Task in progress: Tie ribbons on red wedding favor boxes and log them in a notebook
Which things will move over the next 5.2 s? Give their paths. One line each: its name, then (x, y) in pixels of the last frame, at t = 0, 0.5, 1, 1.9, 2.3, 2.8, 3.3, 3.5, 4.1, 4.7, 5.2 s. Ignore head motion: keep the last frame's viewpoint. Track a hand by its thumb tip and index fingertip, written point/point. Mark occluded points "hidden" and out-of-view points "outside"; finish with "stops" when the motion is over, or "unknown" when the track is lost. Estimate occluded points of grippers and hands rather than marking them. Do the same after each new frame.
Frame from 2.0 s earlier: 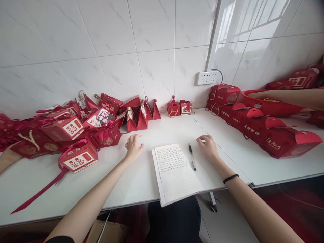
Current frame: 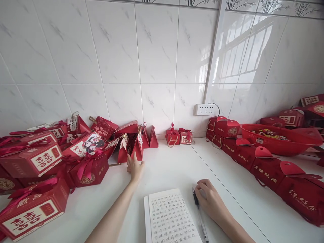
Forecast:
red triangular favor box with gold loop and tag: (137, 147) (138, 147) (138, 145) (140, 144) (137, 148) (131, 161) (136, 158) (133, 149) (134, 144) (130, 151) (133, 149)
left hand: (141, 160)/(134, 152) (142, 160)/(134, 152) (145, 162)/(142, 149) (147, 162)/(143, 151) (141, 164)/(140, 154) (117, 176)/(122, 171) (135, 185)/(139, 168) (139, 173)/(138, 158) (142, 164)/(143, 161) (106, 172)/(113, 165) (136, 140)/(133, 136)
right hand: (197, 187)/(196, 195) (197, 187)/(197, 195) (197, 187)/(197, 195) (196, 196)/(211, 206) (199, 196)/(211, 206) (199, 197)/(211, 208) (198, 198)/(210, 208) (200, 197)/(210, 207) (201, 196)/(210, 204) (199, 196)/(208, 209) (199, 193)/(207, 205)

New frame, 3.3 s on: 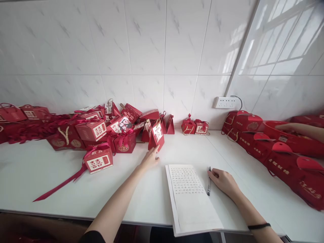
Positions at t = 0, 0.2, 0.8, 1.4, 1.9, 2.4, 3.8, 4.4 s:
red triangular favor box with gold loop and tag: (156, 136) (154, 130) (155, 127) (153, 130) (155, 130) (169, 128) (169, 146) (169, 142)
black and clear pen: (209, 182) (208, 177) (208, 177) (208, 179) (208, 179) (208, 177) (204, 174) (204, 174)
left hand: (156, 155)/(159, 144) (158, 148)/(158, 137) (160, 143)/(161, 140) (137, 142)/(141, 139) (157, 123)/(155, 119) (160, 123)/(162, 119) (169, 130)/(168, 131) (172, 124)/(171, 127)
right hand: (207, 170)/(216, 177) (208, 170)/(216, 177) (209, 169)/(216, 176) (207, 170)/(214, 179) (207, 168)/(213, 176) (207, 169)/(213, 174) (173, 129)/(173, 128) (176, 132)/(174, 131)

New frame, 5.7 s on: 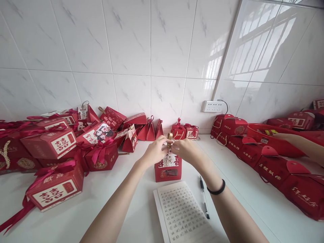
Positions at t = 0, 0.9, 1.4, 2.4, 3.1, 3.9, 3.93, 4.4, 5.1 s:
left hand: (167, 148)/(173, 144) (167, 148)/(174, 142) (167, 148)/(175, 142) (165, 146)/(174, 141) (165, 147)/(174, 141) (166, 146)/(171, 132) (166, 146)/(170, 131) (167, 148)/(167, 139) (166, 148)/(165, 143)
right hand: (177, 147)/(179, 153) (177, 147)/(179, 152) (177, 147)/(179, 152) (174, 146)/(181, 153) (175, 146)/(181, 153) (173, 147)/(173, 150) stops

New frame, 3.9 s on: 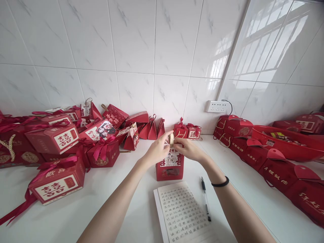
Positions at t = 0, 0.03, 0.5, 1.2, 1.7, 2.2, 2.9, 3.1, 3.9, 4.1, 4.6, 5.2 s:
left hand: (167, 145)/(173, 131) (167, 145)/(172, 130) (169, 147)/(169, 138) (168, 147)/(167, 142) (171, 144)/(168, 144) (169, 144)/(170, 146) (170, 144)/(178, 139) (169, 144)/(177, 136) (167, 145)/(175, 134) stops

